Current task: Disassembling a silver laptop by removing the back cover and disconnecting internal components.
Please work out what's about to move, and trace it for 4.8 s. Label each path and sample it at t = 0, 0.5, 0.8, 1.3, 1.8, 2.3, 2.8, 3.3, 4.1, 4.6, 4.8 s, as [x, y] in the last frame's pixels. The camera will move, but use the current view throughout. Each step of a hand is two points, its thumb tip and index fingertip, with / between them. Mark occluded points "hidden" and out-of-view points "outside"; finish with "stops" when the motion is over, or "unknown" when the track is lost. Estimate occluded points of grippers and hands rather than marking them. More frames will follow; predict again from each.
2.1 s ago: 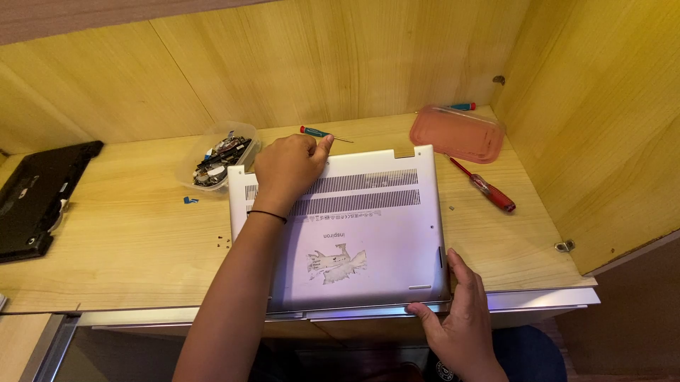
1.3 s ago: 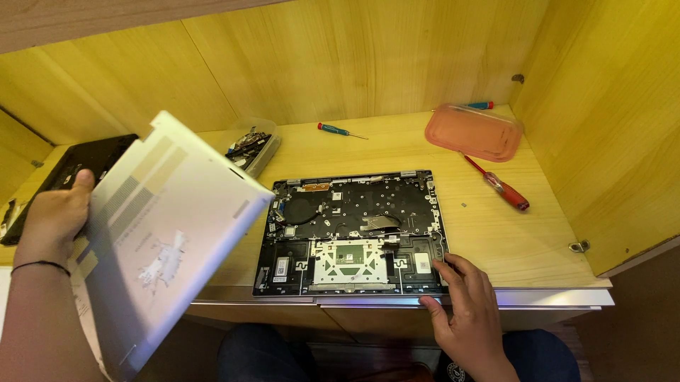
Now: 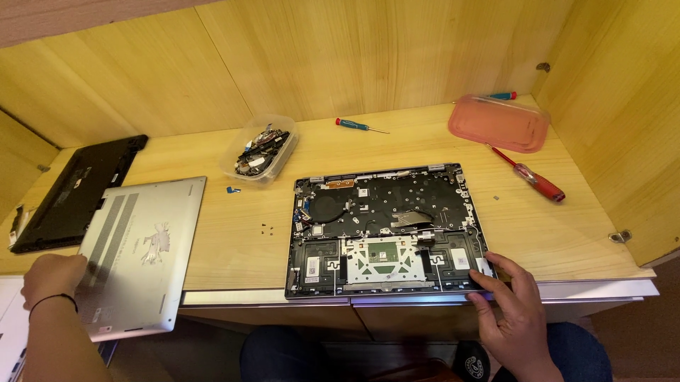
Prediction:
red-handled screwdriver: [534, 179] [534, 179] [531, 175] [530, 172] [530, 175] [531, 175] [532, 173] [517, 177] stops
left hand: [76, 267]/[65, 268] [238, 228]/[241, 219] [309, 230]/[312, 216] [314, 216]/[316, 216] [308, 212]/[316, 210] [286, 212]/[289, 209] [291, 216]/[298, 211] [294, 224]/[296, 222] [293, 225]/[293, 215] [294, 225]/[293, 224] [293, 224]/[292, 222]
right hand: [473, 293]/[472, 272] [516, 246]/[511, 237] [536, 189]/[537, 168] [536, 201]/[535, 183] [538, 201]/[535, 186] [540, 199]/[536, 184] [542, 198]/[537, 181] [414, 213]/[405, 204] [320, 224]/[319, 221] [321, 223]/[321, 221] [318, 223]/[315, 219]

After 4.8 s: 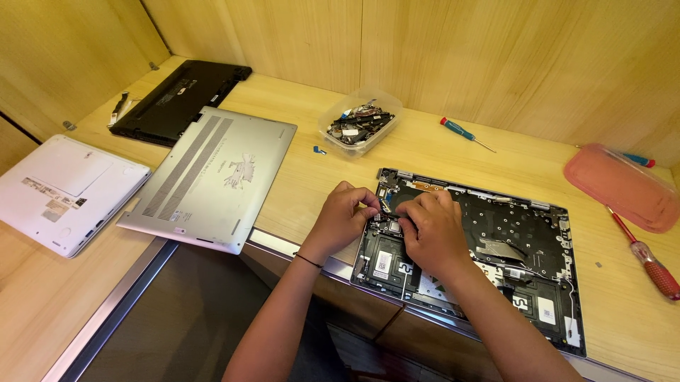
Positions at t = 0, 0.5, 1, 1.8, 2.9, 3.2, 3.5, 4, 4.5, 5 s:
left hand: [376, 212]/[376, 210] [377, 219]/[384, 205] [375, 223]/[385, 211] [390, 200]/[387, 205] [391, 201]/[386, 206] [388, 203]/[390, 206] [391, 198]/[390, 205] [394, 199]/[393, 199] [379, 191]/[384, 190] [384, 192]/[391, 189]
right hand: [401, 221]/[399, 215] [391, 220]/[385, 215] [397, 220]/[397, 218] [404, 214]/[406, 211] [405, 216]/[403, 213] [404, 217]/[403, 213] [403, 218]/[403, 212] [401, 215]/[401, 209] [394, 199]/[398, 202] [411, 202]/[402, 193]

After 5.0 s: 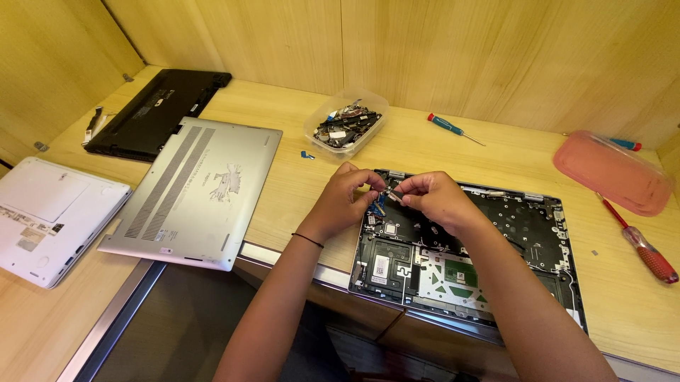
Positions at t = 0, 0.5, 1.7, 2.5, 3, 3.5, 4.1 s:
left hand: [376, 195]/[382, 192] [392, 202]/[395, 193] [396, 199]/[393, 194] [394, 198]/[392, 192] [395, 201]/[389, 197] [392, 197]/[387, 193] [389, 193]/[389, 187]

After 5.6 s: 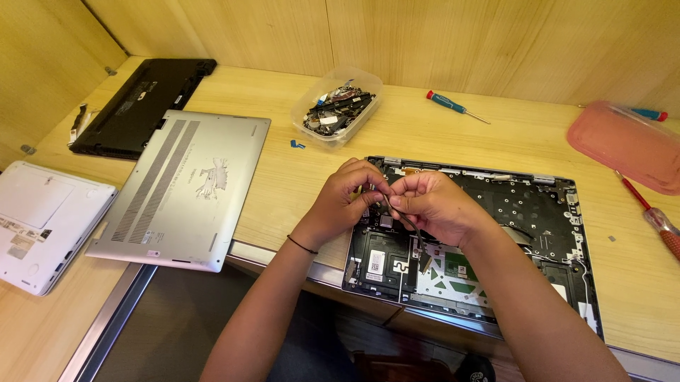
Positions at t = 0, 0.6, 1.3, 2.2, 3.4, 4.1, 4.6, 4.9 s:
short black cable with connectors: [402, 214] [406, 221] [406, 219] [303, 192] hidden hidden [306, 176] [306, 176]
left hand: [389, 192]/[389, 192] [377, 179]/[383, 177] [384, 190]/[389, 173] [298, 157]/[306, 154] [376, 178]/[376, 183] [371, 172]/[374, 173] stops
right hand: [388, 202]/[389, 201] [396, 190]/[397, 192] [393, 188]/[395, 188] [382, 185]/[384, 183] [395, 180]/[396, 176] [391, 185]/[390, 178] [380, 190]/[386, 185] [381, 188]/[388, 184]

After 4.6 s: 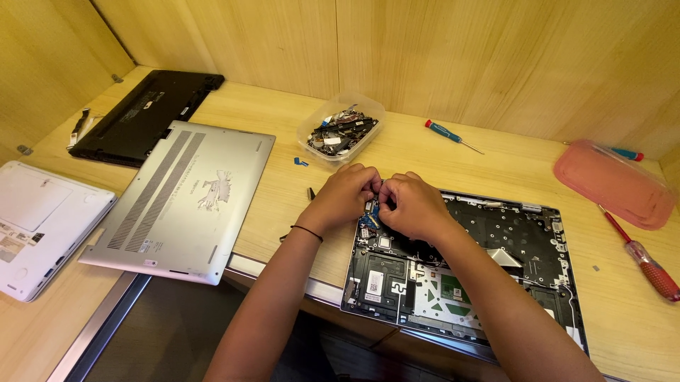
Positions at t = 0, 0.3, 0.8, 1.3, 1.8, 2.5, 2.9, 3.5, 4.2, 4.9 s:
red-handled screwdriver: [644, 260] [644, 260] [644, 260] [644, 260] [644, 260] [644, 260] [644, 260] [670, 256] [420, 162] [391, 164]
left hand: [370, 196]/[373, 192] [370, 195]/[374, 192] [371, 196]/[373, 193] [371, 198]/[375, 188] [371, 197]/[370, 188] [367, 196]/[369, 186] [369, 192]/[377, 188] [367, 194]/[372, 193] [368, 190]/[375, 186] [366, 177]/[374, 176]
right hand: [381, 212]/[387, 207] [382, 210]/[389, 207] [386, 211]/[390, 206] [383, 211]/[387, 206] [381, 212]/[388, 207] [386, 203]/[392, 200] [555, 134]/[559, 135] [666, 263]/outside [422, 152]/[437, 139] [391, 155]/[404, 150]

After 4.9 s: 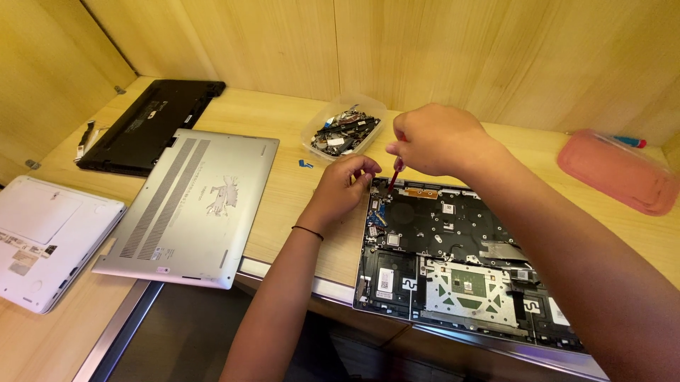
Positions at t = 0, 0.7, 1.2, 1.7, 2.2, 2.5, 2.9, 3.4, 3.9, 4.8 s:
red-handled screwdriver: [399, 159] [377, 164] [389, 159] [390, 158] [389, 169] [396, 158] [394, 159] [393, 147] [400, 151] [394, 157]
left hand: [371, 174]/[380, 172] [397, 174]/[392, 172] [398, 173]/[396, 160] [395, 175]/[402, 166] [397, 176]/[387, 162] [377, 171]/[386, 166] [382, 175]/[391, 170] [377, 179]/[389, 173] [365, 183]/[366, 181] [367, 177]/[368, 174]
right hand: [396, 151]/[409, 146] [390, 160]/[384, 161] [408, 162]/[386, 153] [400, 171]/[383, 153] [398, 171]/[394, 159] [400, 160]/[404, 155] [398, 163]/[403, 158] [400, 148]/[405, 142] [406, 151]/[412, 146] [402, 161]/[403, 154]

